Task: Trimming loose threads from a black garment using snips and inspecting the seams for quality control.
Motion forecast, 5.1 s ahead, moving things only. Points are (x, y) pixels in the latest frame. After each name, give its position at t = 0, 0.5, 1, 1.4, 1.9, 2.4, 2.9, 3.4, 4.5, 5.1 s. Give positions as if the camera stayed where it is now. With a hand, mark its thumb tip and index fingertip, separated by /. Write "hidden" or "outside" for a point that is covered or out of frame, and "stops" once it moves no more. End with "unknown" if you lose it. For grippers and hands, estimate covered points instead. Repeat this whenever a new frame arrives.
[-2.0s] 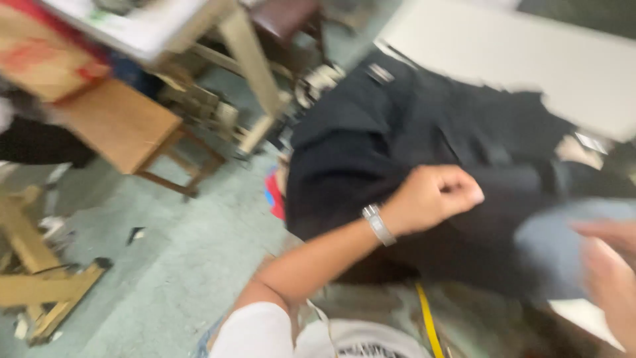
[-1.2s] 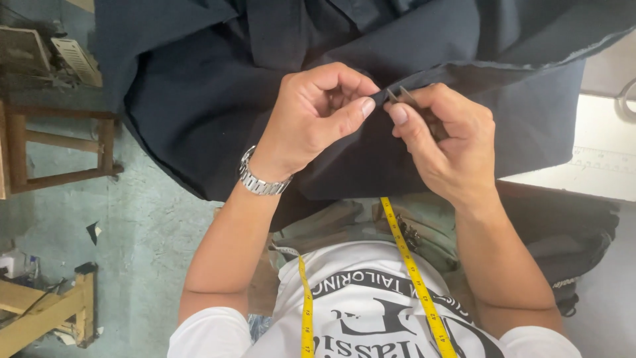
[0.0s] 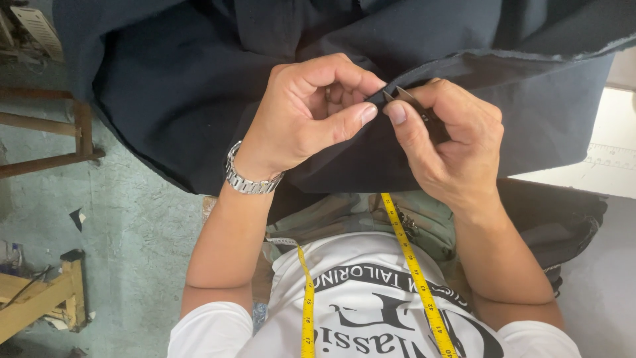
black garment: (333, 55) (333, 57) (335, 57) (334, 59) (338, 59) (334, 60) (336, 59) (336, 59) (362, 67) (365, 66)
metal thread snips: (419, 112) (418, 113) (427, 108) (421, 118) (420, 118) (421, 120) (423, 119) (423, 118) (405, 111) (416, 120)
right hand: (396, 102)/(404, 120) (396, 104)/(404, 121) (408, 100)/(404, 109) (397, 106)/(406, 123) (394, 106)/(404, 124) (396, 109)/(408, 126) (398, 107)/(410, 128) (398, 105)/(410, 129) (399, 109)/(423, 135) (398, 115)/(433, 142)

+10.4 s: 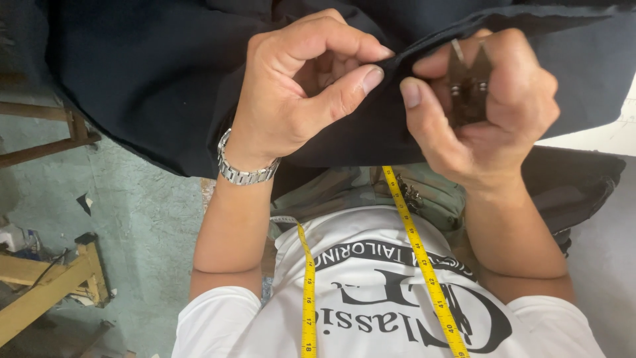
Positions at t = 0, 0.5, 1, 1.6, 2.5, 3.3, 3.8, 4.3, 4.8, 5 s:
metal thread snips: (468, 86) (495, 92) (494, 75) (438, 82) (439, 79) (432, 84) (427, 87) (431, 84) (428, 83) (434, 83)
right hand: (407, 75)/(459, 71) (440, 60)/(468, 71) (426, 55)/(474, 58) (410, 64)/(422, 60) (409, 60)/(416, 51) (405, 66)/(416, 62) (397, 71)/(420, 73) (406, 68)/(426, 70) (404, 69)/(421, 74) (407, 69)/(428, 75)

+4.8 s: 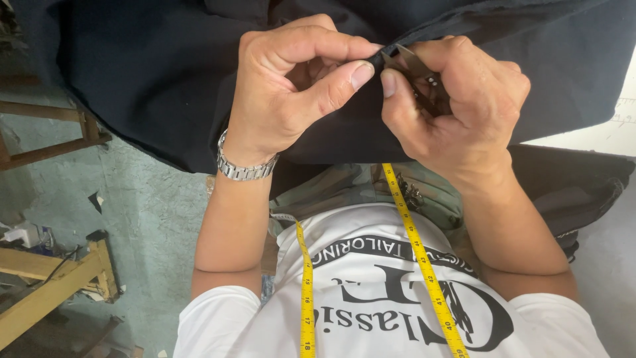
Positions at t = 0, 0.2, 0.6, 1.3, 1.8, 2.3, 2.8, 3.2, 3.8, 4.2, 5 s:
black garment: (358, 22) (355, 22) (358, 24) (359, 25) (360, 26) (358, 28) (348, 35) (333, 69) (309, 69) (290, 138) (264, 213)
metal thread snips: (420, 80) (426, 79) (424, 83) (427, 83) (422, 85) (443, 77) (496, 72) outside hidden hidden (375, 247)
left hand: (371, 68)/(375, 53) (371, 67)/(375, 51) (371, 68)/(375, 52) (371, 69)/(375, 53) (370, 71)/(376, 55) (375, 77)/(379, 58) (378, 77)/(381, 62) (326, 113)/(329, 107) (242, 184)/(248, 176) (273, 181)/(262, 158) (260, 259)/(264, 243)
right hand: (396, 66)/(414, 70) (399, 65)/(420, 72) (398, 70)/(418, 74) (397, 71)/(418, 75) (396, 71)/(414, 78) (390, 64)/(416, 61) (446, 64)/(476, 64) (609, 121)/(620, 134) unknown

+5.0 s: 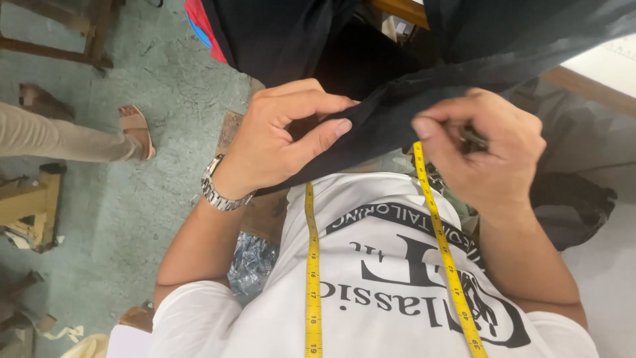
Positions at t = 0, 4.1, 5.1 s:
black garment: (378, 65) outside outside
metal thread snips: (469, 136) hidden (497, 123)
left hand: (348, 123)/(356, 109) (433, 57)/(449, 28) (433, 71)/(456, 17)

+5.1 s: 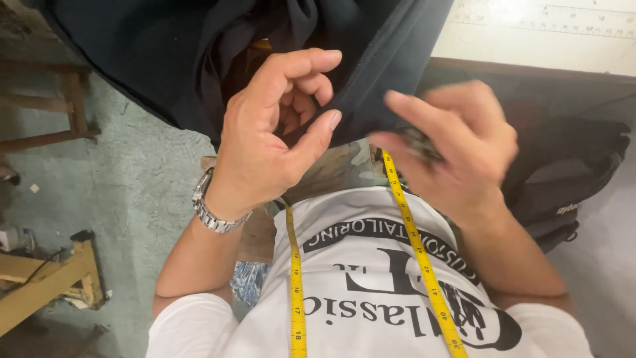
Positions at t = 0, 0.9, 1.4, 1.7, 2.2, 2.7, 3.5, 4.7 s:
black garment: (263, 45) (254, 53) (257, 52) (259, 47) (260, 53) (258, 55) (259, 50) (254, 59)
metal thread snips: (419, 145) (545, 223) (474, 238) (471, 190) (408, 90) (401, 85) (407, 84) (555, 89)
left hand: (333, 115)/(332, 62) (329, 108)/(326, 52) (361, 103)/(373, 88) (364, 111)/(387, 112) (376, 123)/(381, 119) (380, 132)/(380, 122) (380, 134)/(378, 123) (20, 136)/outside
right hand: (384, 130)/(402, 102) (487, 209)/(499, 197) (429, 237)/(431, 223) (444, 184)/(427, 176) (378, 89)/(402, 71) (376, 75)/(396, 69) (385, 68)/(403, 77) (464, 92)/(502, 43)

